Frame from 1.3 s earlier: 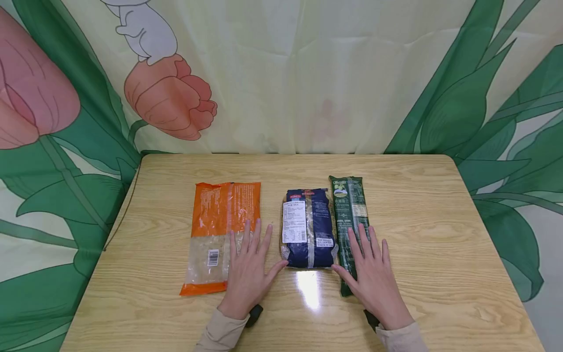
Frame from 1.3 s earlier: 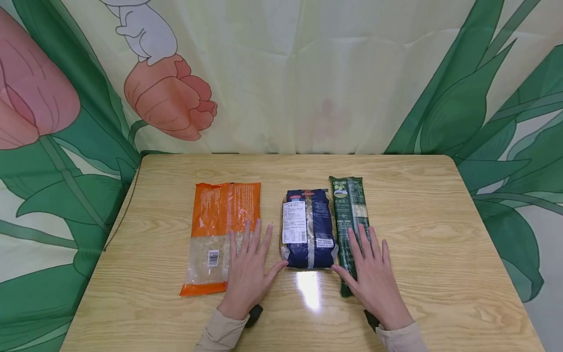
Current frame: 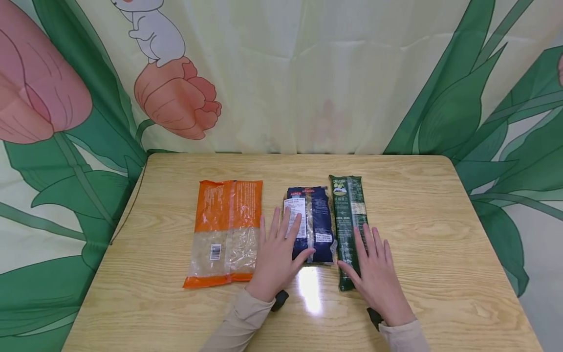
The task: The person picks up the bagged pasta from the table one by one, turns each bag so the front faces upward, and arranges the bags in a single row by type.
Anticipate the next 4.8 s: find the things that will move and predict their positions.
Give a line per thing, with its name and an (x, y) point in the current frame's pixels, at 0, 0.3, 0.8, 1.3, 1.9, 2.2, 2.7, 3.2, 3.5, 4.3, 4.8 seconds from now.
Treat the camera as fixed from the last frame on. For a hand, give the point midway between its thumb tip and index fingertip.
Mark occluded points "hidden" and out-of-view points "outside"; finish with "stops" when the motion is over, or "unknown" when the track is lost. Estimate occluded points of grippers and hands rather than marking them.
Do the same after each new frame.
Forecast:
left hand: (310, 232) (318, 230) (333, 224) (342, 209) (347, 190) (351, 184) (352, 177) (349, 173) (348, 175) (343, 180) (345, 182)

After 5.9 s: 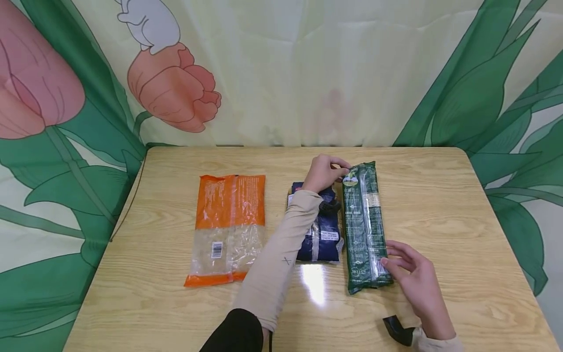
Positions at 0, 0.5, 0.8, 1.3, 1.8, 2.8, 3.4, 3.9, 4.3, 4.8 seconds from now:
long green Olivoila spaghetti pack: (364, 228) (367, 224) (368, 222) (371, 219) (366, 219) (370, 215) (371, 217) (375, 215) (368, 215) (368, 213)
left hand: (354, 169) (354, 163) (352, 161) (354, 155) (352, 156) (359, 154) (360, 155) (358, 161) (360, 170) (358, 173)
right hand: (386, 250) (390, 248) (391, 248) (394, 248) (395, 242) (374, 241) (379, 239) (382, 239) (382, 238) (382, 234)

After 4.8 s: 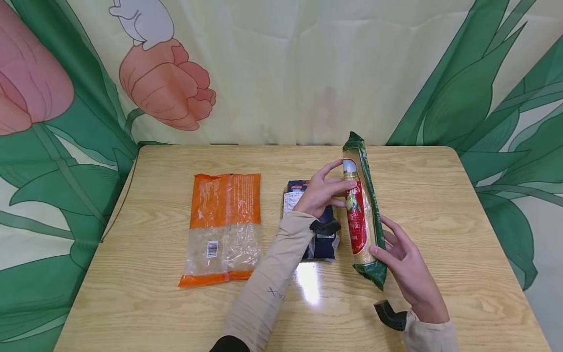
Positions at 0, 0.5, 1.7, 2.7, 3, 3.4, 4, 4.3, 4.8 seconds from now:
long green Olivoila spaghetti pack: (363, 210) (365, 207) (372, 215) (370, 213) (372, 215) (376, 217) (377, 222) (378, 223) (378, 226)
left hand: (353, 171) (353, 169) (358, 178) (358, 177) (360, 180) (364, 184) (369, 190) stops
right hand: (377, 230) (381, 226) (389, 231) (388, 233) (390, 233) (397, 231) (395, 237) stops

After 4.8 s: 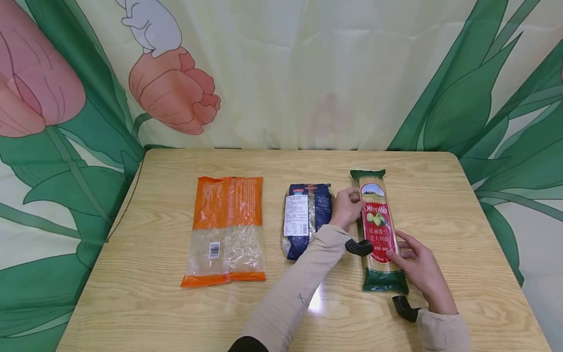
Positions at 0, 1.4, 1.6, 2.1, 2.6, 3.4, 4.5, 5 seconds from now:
left hand: (368, 195) (325, 171) (314, 171) (297, 179) (293, 190) (295, 192) (300, 190) (307, 188)
right hand: (394, 242) (368, 228) (359, 227) (341, 229) (334, 229) (332, 230) (326, 227) (327, 223)

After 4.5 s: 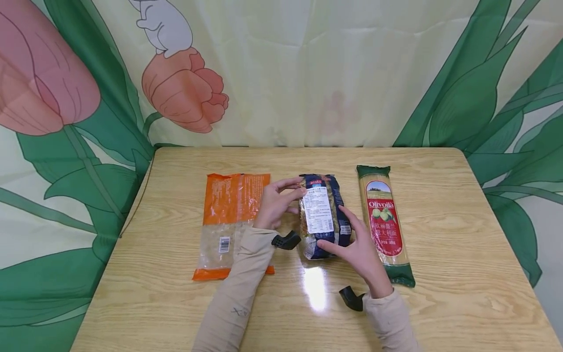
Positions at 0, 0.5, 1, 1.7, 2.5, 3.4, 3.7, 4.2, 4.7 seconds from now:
right hand: (334, 222) (335, 218) (338, 218) (343, 220) (345, 218) (334, 221) (337, 220) (347, 217) (354, 217)

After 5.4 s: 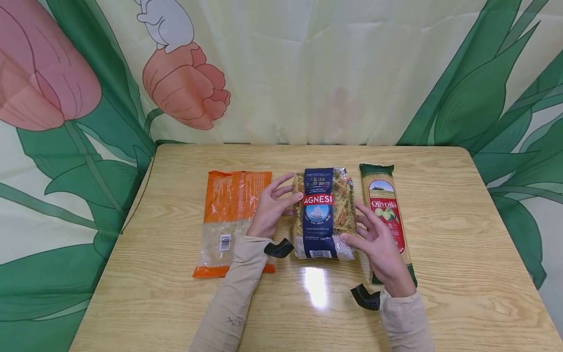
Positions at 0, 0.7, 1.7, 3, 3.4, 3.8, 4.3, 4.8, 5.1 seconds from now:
left hand: (301, 184) (301, 184) (309, 186) (302, 184) (286, 182) (266, 184) (246, 185) (227, 186) (219, 188)
right hand: (352, 218) (349, 216) (353, 216) (357, 212) (345, 209) (321, 212) (294, 217) (273, 230) (267, 230)

